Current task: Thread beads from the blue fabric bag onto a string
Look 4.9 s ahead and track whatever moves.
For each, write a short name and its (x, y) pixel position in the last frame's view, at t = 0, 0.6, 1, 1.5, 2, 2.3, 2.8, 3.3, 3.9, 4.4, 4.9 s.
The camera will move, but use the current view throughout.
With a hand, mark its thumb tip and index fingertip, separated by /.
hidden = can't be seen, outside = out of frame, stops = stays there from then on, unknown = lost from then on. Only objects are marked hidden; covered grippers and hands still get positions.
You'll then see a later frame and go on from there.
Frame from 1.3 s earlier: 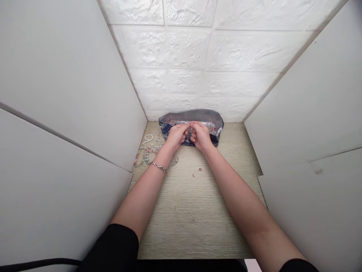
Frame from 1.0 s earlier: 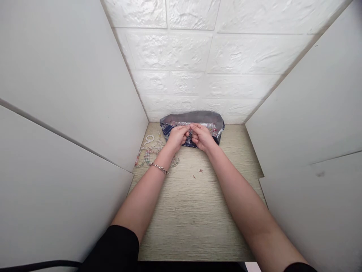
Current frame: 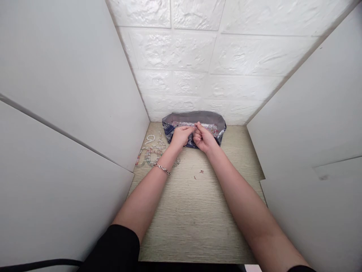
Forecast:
left hand: (195, 128)/(196, 130) (195, 129)/(197, 131) (196, 129)/(197, 131) (196, 129)/(197, 131) (193, 126)/(192, 131) (193, 126)/(189, 131) (194, 127)/(192, 131) (194, 127)/(191, 131) (194, 127)/(190, 132) stops

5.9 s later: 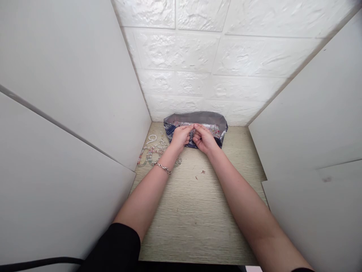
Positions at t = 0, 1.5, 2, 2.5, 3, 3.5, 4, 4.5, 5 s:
right hand: (195, 125)/(196, 126) (199, 124)/(201, 126) (199, 124)/(200, 126) (196, 125)/(196, 126) (196, 125)/(196, 126) (195, 132)/(198, 125) (203, 126)/(202, 124) (201, 126)/(202, 129) (201, 124)/(199, 125)

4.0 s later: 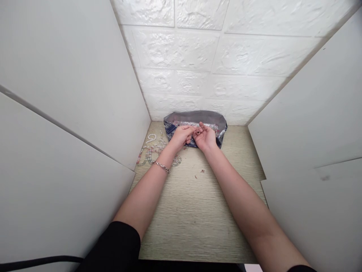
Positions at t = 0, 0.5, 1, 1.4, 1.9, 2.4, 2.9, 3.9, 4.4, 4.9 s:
right hand: (203, 126)/(202, 123) (200, 125)/(201, 128) (200, 123)/(199, 125) (199, 121)/(196, 125) stops

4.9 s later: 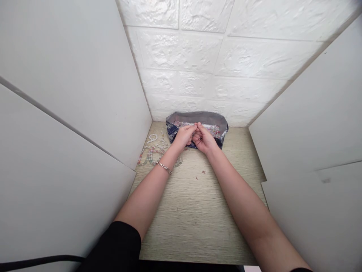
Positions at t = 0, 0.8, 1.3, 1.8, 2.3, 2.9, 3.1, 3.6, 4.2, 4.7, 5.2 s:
right hand: (198, 122)/(196, 125) (197, 123)/(196, 128) (197, 123)/(194, 125) (197, 123)/(195, 125) (199, 131)/(199, 124) (199, 124)/(199, 129) stops

